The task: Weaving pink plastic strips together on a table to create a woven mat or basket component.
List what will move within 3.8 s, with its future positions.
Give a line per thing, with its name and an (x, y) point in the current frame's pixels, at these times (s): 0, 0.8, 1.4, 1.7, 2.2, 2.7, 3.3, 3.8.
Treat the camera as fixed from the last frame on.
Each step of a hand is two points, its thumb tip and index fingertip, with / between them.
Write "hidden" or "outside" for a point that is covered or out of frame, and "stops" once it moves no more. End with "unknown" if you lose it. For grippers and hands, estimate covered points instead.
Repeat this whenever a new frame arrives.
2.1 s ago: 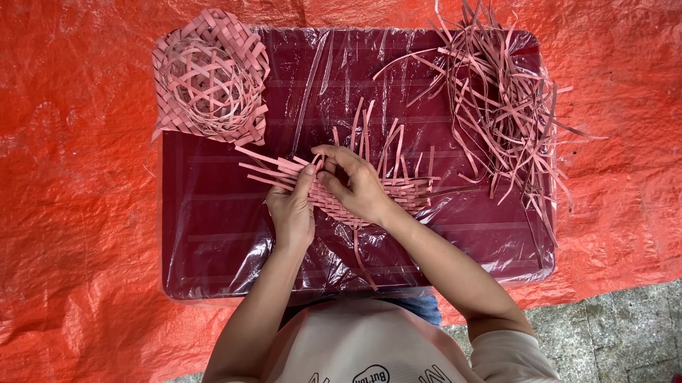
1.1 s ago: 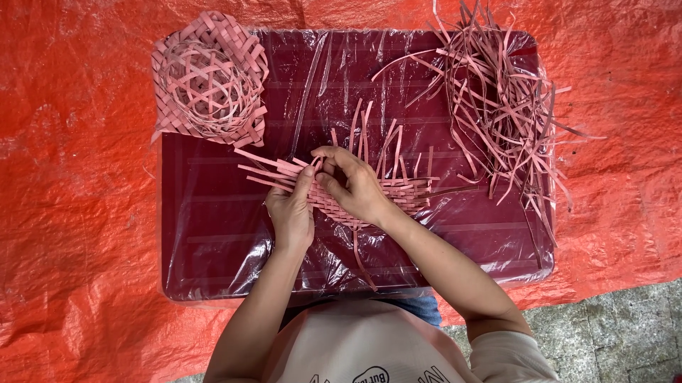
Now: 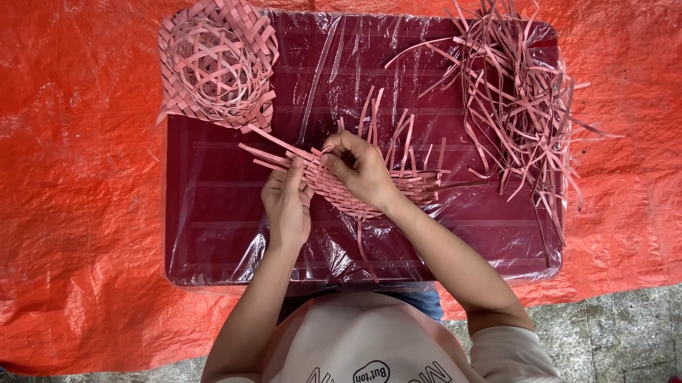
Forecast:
left hand: (301, 162)/(299, 172) (301, 162)/(301, 157) (303, 162)/(301, 156) (313, 164)/(307, 159) (335, 148)/(333, 150) (362, 119)/(345, 93) (379, 154)/(358, 111) (374, 153)/(356, 113)
right hand: (320, 161)/(321, 155) (315, 158)/(305, 130) (331, 148)/(328, 154) (325, 144)/(322, 151) (350, 150)/(343, 150) (389, 130)/(386, 134) (378, 123)/(372, 122) (379, 119)/(371, 116)

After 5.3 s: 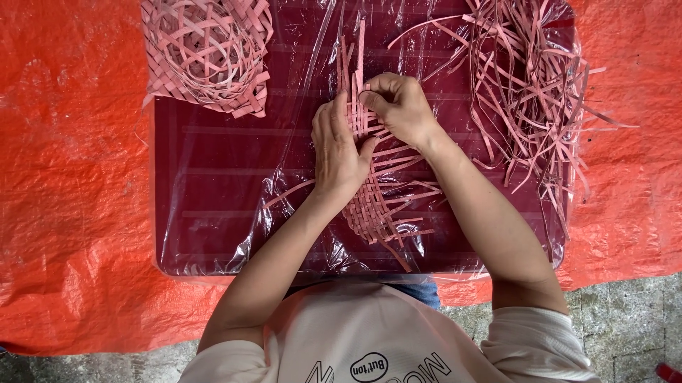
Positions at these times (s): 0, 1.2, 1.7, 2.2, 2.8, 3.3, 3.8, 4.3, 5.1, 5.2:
left hand: (375, 139)/(342, 90) (343, 108)/(333, 92) (347, 107)/(334, 81) (353, 108)/(324, 74) (358, 110)/(333, 74) (357, 112)/(335, 86) (354, 113)/(339, 90) (353, 111)/(336, 91) (338, 105)/(330, 86) (335, 103)/(329, 85)
right hand: (364, 96)/(361, 98) (363, 98)/(364, 101) (362, 98)/(363, 101) (362, 98)/(361, 98) (364, 96)/(372, 92) (363, 100)/(366, 100) (367, 122)/(358, 104) (367, 117)/(357, 107) stops

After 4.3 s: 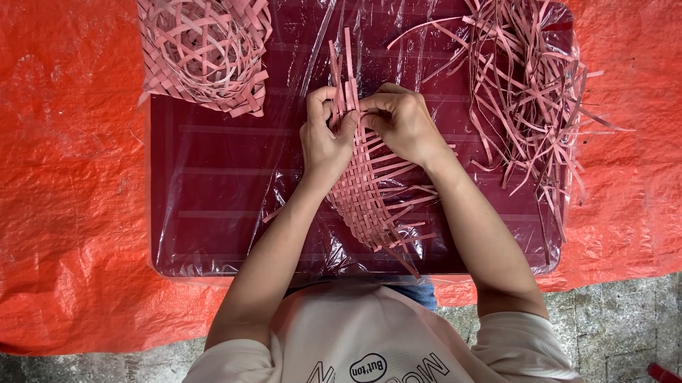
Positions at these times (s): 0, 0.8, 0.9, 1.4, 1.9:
left hand: (353, 112)/(337, 92) (339, 106)/(330, 87) (335, 104)/(329, 85) (346, 106)/(344, 104) (356, 113)/(342, 98)
right hand: (367, 118)/(357, 109) (364, 116)/(361, 93) (364, 115)/(362, 92) (363, 113)/(366, 91) (363, 113)/(362, 98)

